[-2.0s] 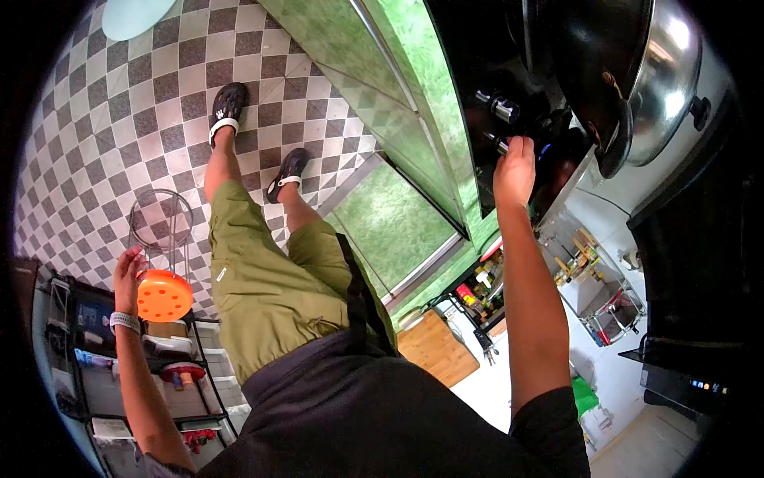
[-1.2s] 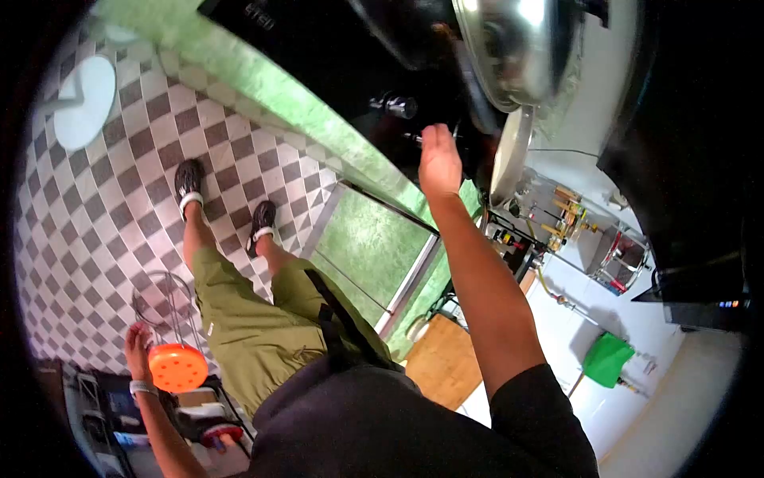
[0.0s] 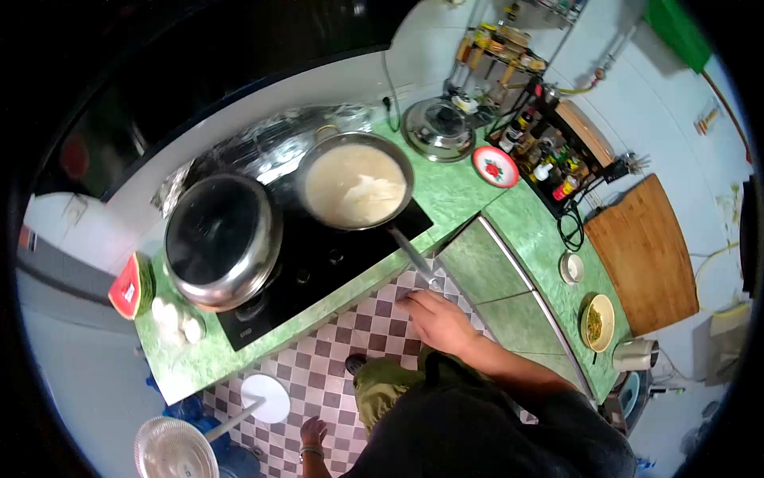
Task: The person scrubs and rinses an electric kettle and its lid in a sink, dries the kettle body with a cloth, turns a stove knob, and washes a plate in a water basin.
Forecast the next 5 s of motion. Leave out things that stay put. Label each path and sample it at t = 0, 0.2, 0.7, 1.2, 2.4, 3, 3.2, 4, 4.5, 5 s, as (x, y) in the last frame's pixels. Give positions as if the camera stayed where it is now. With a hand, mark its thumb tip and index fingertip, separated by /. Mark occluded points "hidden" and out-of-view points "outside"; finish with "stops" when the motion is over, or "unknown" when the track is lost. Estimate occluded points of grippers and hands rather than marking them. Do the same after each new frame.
white electric kettle: (635, 355) (635, 355) (635, 355) (635, 355) (640, 355) (674, 406) (679, 403) (682, 388) (678, 386) (667, 387)
left hand: (317, 422)/(317, 417) (315, 408)/(316, 404) (356, 381)/(354, 379) (404, 321)/(402, 321) (492, 331)/(487, 330) (489, 341)/(484, 340) unknown
right hand: (421, 320)/(405, 304) (487, 304)/(479, 290) (544, 270)/(545, 256) (567, 299)/(568, 294) (651, 362)/(646, 363) (669, 382)/(670, 385) (669, 388)/(669, 390) (665, 381)/(663, 384) (666, 379)/(666, 382) (683, 370)/(679, 378)

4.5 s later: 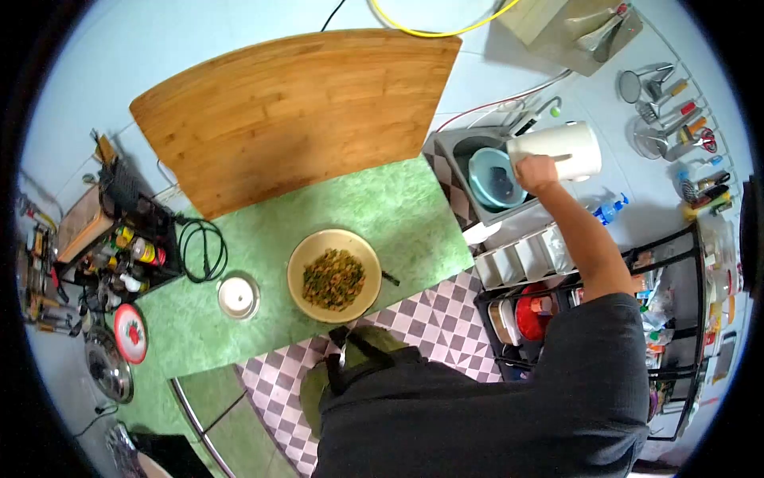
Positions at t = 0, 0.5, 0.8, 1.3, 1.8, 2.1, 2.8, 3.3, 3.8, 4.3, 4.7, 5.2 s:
white electric kettle: (555, 153) (535, 194) (502, 186) (496, 151) (541, 169) (556, 179) (580, 213) (433, 192) (420, 197) stops
red and dark gray cloth: (501, 183) (501, 183) (501, 183) (501, 183) (501, 183) (501, 183) (501, 183) (501, 183) (501, 183) (493, 189) (515, 166) (522, 154)
right hand: (520, 176)/(526, 175) (537, 151)/(543, 157) (529, 137)/(526, 139) (533, 103)/(532, 111) (586, 106)/(585, 110) (613, 119)/(612, 122) (617, 169)/(616, 182) (461, 197)/(454, 190) (495, 174)/(493, 160) (491, 182)/(489, 182) (515, 148)/(507, 155) (532, 148)/(525, 147)

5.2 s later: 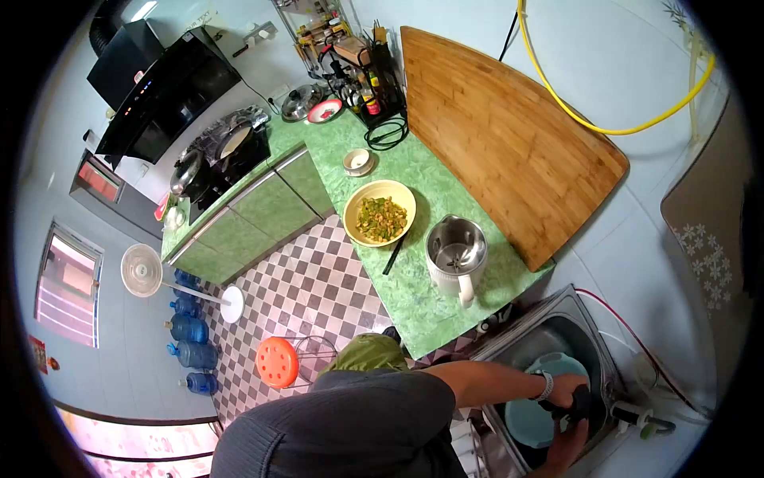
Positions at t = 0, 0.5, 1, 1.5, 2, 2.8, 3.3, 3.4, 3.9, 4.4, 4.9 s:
red and dark gray cloth: (574, 406) (573, 413) (552, 417) (545, 429) (555, 409) (559, 428) (560, 408) (561, 409) (571, 400) (531, 397) (464, 400)
left hand: (569, 408)/(585, 393) (591, 415)/(588, 403) (570, 401)/(577, 391) (538, 419)/(556, 413) (543, 410)/(548, 401) (570, 415)/(576, 412) (548, 400)/(548, 400) (546, 401)/(546, 400) (555, 406)/(560, 393) (531, 393)/(545, 371) (436, 379)/(457, 373)
right hand: (582, 414)/(589, 413) (588, 406)/(581, 396) (554, 405)/(553, 402) (548, 419)/(549, 415) (550, 407)/(558, 402) (586, 420)/(572, 406) (549, 411)/(555, 407) (554, 408)/(562, 403) (561, 403)/(581, 397) (555, 402)/(567, 393) (492, 411)/(507, 392)

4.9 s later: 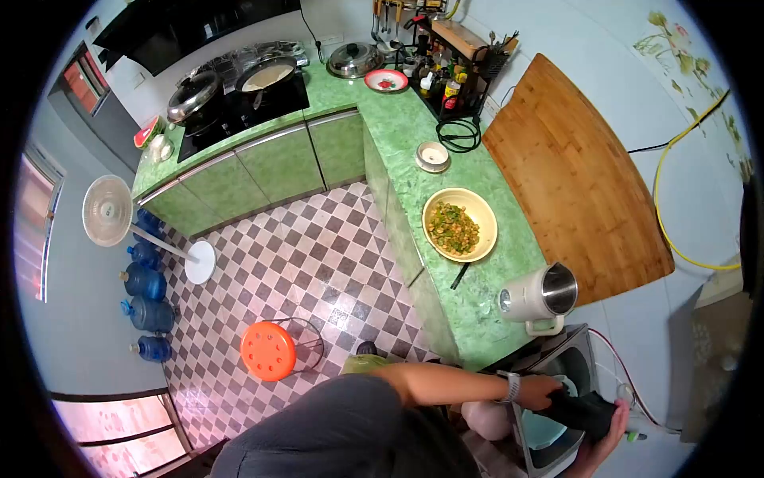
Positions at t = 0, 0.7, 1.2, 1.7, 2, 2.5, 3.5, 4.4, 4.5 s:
white electric kettle: (538, 295) (538, 295) (538, 295) (538, 295) (538, 295) (538, 295) (545, 294) (585, 285) (590, 286)
red and dark gray cloth: (580, 411) (316, 270) (297, 286) (305, 293) (352, 309) (511, 380) (525, 350) (585, 337) (587, 333)
left hand: (547, 399)/(557, 393) (326, 315)/(320, 304) (296, 342)/(304, 336) (269, 301)/(289, 282) (325, 323)/(345, 308) (473, 345)/(479, 343) (563, 286)/(565, 294) (603, 280)/(597, 296) (611, 275)/(601, 293)
right hand: (625, 411)/(621, 401) (387, 339)/(375, 329) (285, 284)/(280, 264) (283, 301)/(289, 285) (336, 313)/(338, 302) (509, 368)/(512, 366) (521, 333)/(523, 327) (582, 334)/(589, 318) (585, 327)/(592, 307)

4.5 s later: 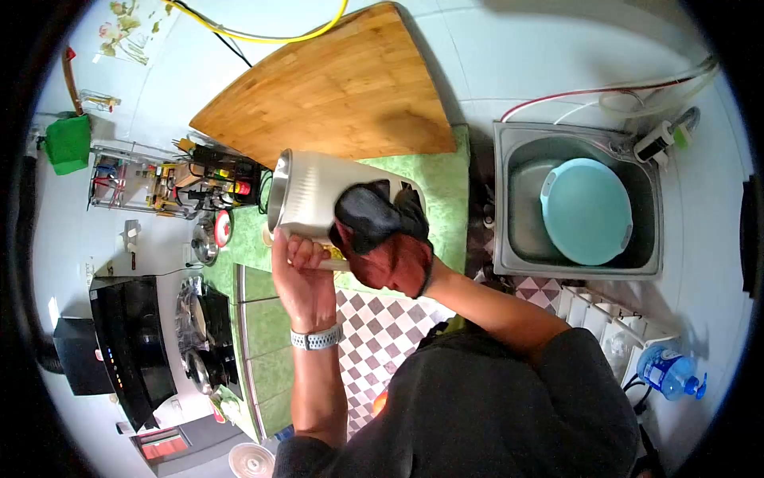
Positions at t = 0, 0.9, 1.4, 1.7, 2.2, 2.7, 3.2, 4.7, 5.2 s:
white electric kettle: (340, 201) (250, 232) (252, 316) (244, 376) (260, 387) (247, 444) (269, 414) (228, 382) (198, 339)
red and dark gray cloth: (382, 239) (320, 241) (310, 280) (284, 313) (304, 324) (276, 370) (307, 411) (239, 355) (252, 287)
left hand: (274, 233)/(289, 254) (192, 308)/(224, 334) (187, 366)/(196, 330) (205, 405)/(211, 375) (241, 424)/(242, 410) (234, 466)/(231, 453) (242, 458)/(237, 439) (188, 387)/(189, 391) (179, 359)/(182, 366)
right hand: (359, 254)/(344, 228) (278, 259)/(271, 233) (294, 300)/(276, 276) (252, 331)/(234, 312) (268, 331)/(260, 338) (271, 371)/(269, 383) (266, 393)/(258, 409) (230, 371)/(227, 372) (242, 303)/(243, 299)

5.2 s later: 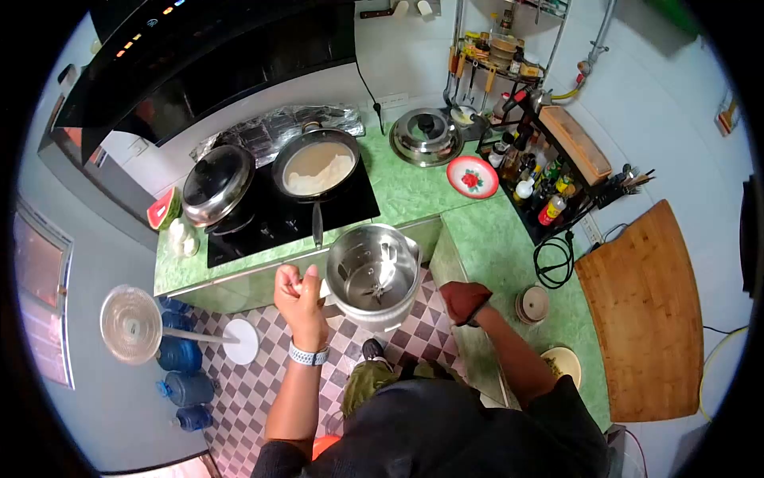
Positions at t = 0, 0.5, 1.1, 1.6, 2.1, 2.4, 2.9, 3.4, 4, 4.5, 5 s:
white electric kettle: (372, 277) (398, 178) (470, 103) (482, 148) (511, 196) (515, 191) (509, 136) (472, 92) (453, 77) (441, 92) (436, 104)
red and dark gray cloth: (464, 301) (489, 239) stops
steel and glass pot lid with black knob: (426, 136) (426, 136) (426, 136) (426, 136) (427, 138) (427, 134) (418, 190) (420, 185) stops
left hand: (311, 267)/(298, 285) (359, 173)/(342, 184) (427, 98)/(426, 109) (438, 118)/(437, 130) (430, 126)/(422, 113) (431, 120)/(421, 109) (419, 168)/(406, 156) stops
right hand: (446, 305)/(447, 299) (503, 245)/(508, 248) (468, 152)/(439, 144) (461, 164)/(456, 161) (487, 208)/(490, 207) (482, 210)/(490, 199) (499, 156)/(503, 156) (467, 110)/(470, 109) (453, 95)/(455, 92) (443, 108)/(446, 108) (440, 118)/(446, 119)

